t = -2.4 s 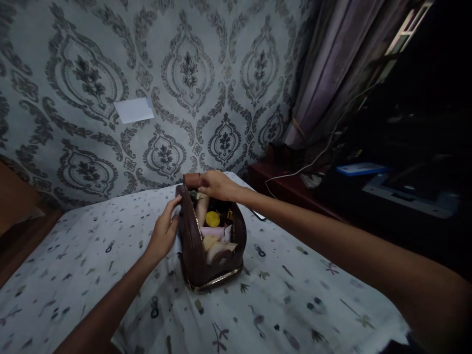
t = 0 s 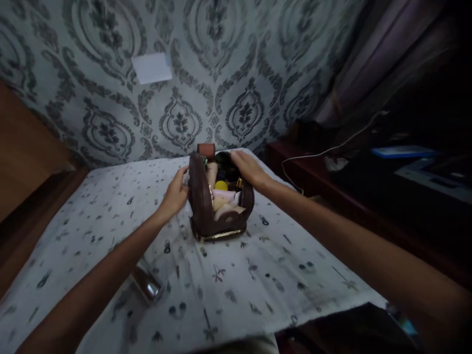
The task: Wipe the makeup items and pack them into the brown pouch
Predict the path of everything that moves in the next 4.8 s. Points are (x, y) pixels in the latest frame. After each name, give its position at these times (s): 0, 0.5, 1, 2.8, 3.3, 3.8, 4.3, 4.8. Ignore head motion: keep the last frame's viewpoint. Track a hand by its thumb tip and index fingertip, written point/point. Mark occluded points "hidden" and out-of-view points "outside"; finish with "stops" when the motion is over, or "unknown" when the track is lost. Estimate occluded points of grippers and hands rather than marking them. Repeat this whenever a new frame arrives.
silver bottle with red band: (146, 282) (144, 283) (141, 281) (143, 251) (146, 240) (168, 217) (163, 214) (152, 234)
white wipe: hidden hidden hidden hidden (126, 247) (177, 257) (155, 232) (130, 232)
left hand: (187, 185)/(191, 166) (133, 262)/(145, 244) (123, 251)/(127, 250) unknown
right hand: (230, 152)/(225, 155) (135, 318)/(149, 284) (139, 300)/(148, 295) (173, 253)/(168, 241) (165, 257)/(158, 255) (176, 231)/(172, 231) (164, 246)/(169, 224) (159, 261)/(160, 233)

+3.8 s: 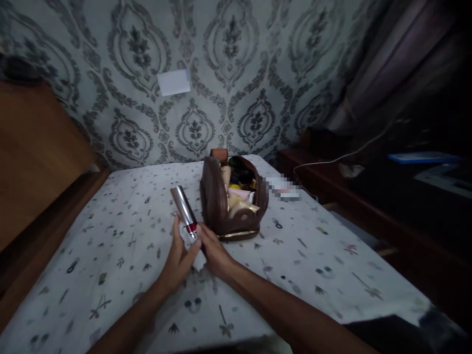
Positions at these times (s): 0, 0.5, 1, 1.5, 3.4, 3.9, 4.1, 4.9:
silver bottle with red band: (186, 213) (181, 211) (171, 229) (157, 237) hidden (131, 217) (131, 218) (128, 223)
white wipe: (194, 251) (174, 227) (152, 224) (147, 236) hidden hidden hidden hidden
left hand: (198, 240)/(179, 215) (180, 226)/(175, 216) (166, 217)/(161, 217) (152, 216)/(146, 217) unknown
right hand: (195, 225)/(189, 227) (184, 239)/(186, 221) (177, 254)/(178, 229) (175, 269)/(172, 247) (172, 264)/(169, 270) (159, 238)/(153, 236) (149, 219)/(150, 220) (154, 216)/(159, 205)

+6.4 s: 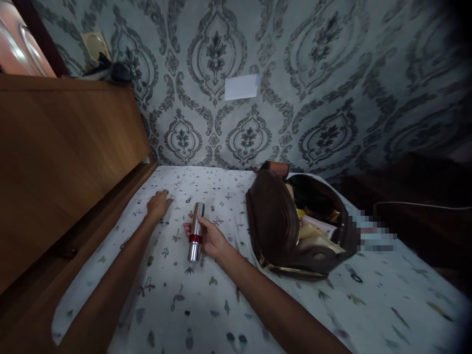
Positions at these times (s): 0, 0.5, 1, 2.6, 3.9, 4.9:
silver bottle with red band: (196, 232) (201, 250) (221, 259) (231, 222) (255, 240) (222, 248)
white wipe: hidden hidden (169, 213) (229, 256) hidden (205, 241)
left hand: (171, 199)/(168, 194) (167, 215)/(171, 207) (171, 213)/(176, 207) (239, 237)/(229, 232) unknown
right hand: (195, 214)/(189, 216) (198, 228)/(192, 229) (225, 239)/(221, 240) (236, 251)/(229, 227) (242, 262)/(238, 245) (226, 255)/(227, 263)

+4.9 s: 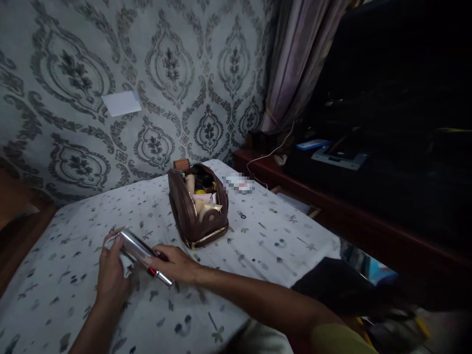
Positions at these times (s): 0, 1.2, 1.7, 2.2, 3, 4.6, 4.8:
silver bottle with red band: (144, 257) (189, 173) (191, 175) (191, 173) (191, 169) hidden (199, 182)
white wipe: (126, 262) (135, 262) (138, 262) (140, 260) (142, 263) (145, 265) (146, 264)
left hand: (122, 235)/(123, 231) (131, 233)/(142, 232) (136, 234)/(146, 233) (140, 234)/(149, 234) (143, 236)/(152, 236) (150, 239)/(158, 239) (150, 239)/(156, 238)
right hand: (145, 261)/(152, 267) (191, 181)/(197, 175) (192, 174)/(193, 170) unknown

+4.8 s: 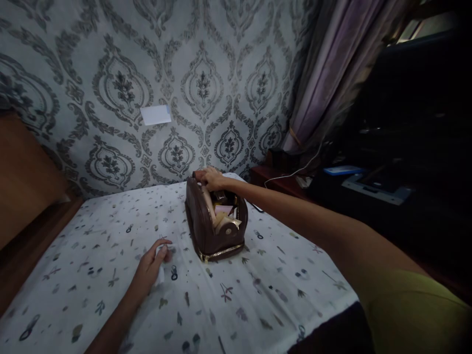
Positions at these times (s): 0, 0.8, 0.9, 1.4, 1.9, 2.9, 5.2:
beige makeup tube: hidden (209, 194) (209, 194) (210, 193) (203, 197) (206, 194) (207, 207)
left hand: (167, 244)/(171, 244) (210, 198)/(211, 197) (208, 198)/(209, 195) (207, 194)/(210, 194) (198, 188)/(198, 181) (203, 187)/(206, 178) (213, 197)/(205, 193)
right hand: (204, 188)/(202, 185) (209, 191)/(206, 189) (211, 190)/(206, 189) (212, 189)/(206, 185) (211, 197)/(204, 188) (216, 186)/(210, 178) (211, 183)/(207, 181)

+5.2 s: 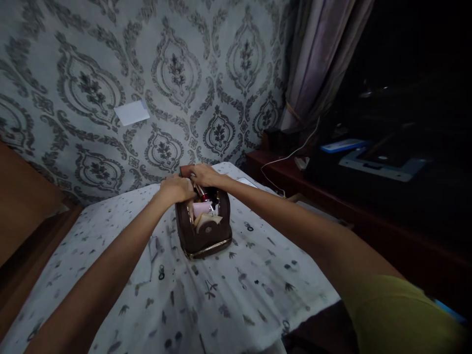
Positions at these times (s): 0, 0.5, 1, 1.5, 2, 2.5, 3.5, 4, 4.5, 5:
silver bottle with red band: (201, 193) hidden hidden hidden (207, 203) (206, 202) (199, 191) (202, 197) (204, 199) (200, 194)
beige makeup tube: (190, 205) hidden hidden hidden hidden (194, 185) (193, 187) (189, 180) (190, 181) hidden

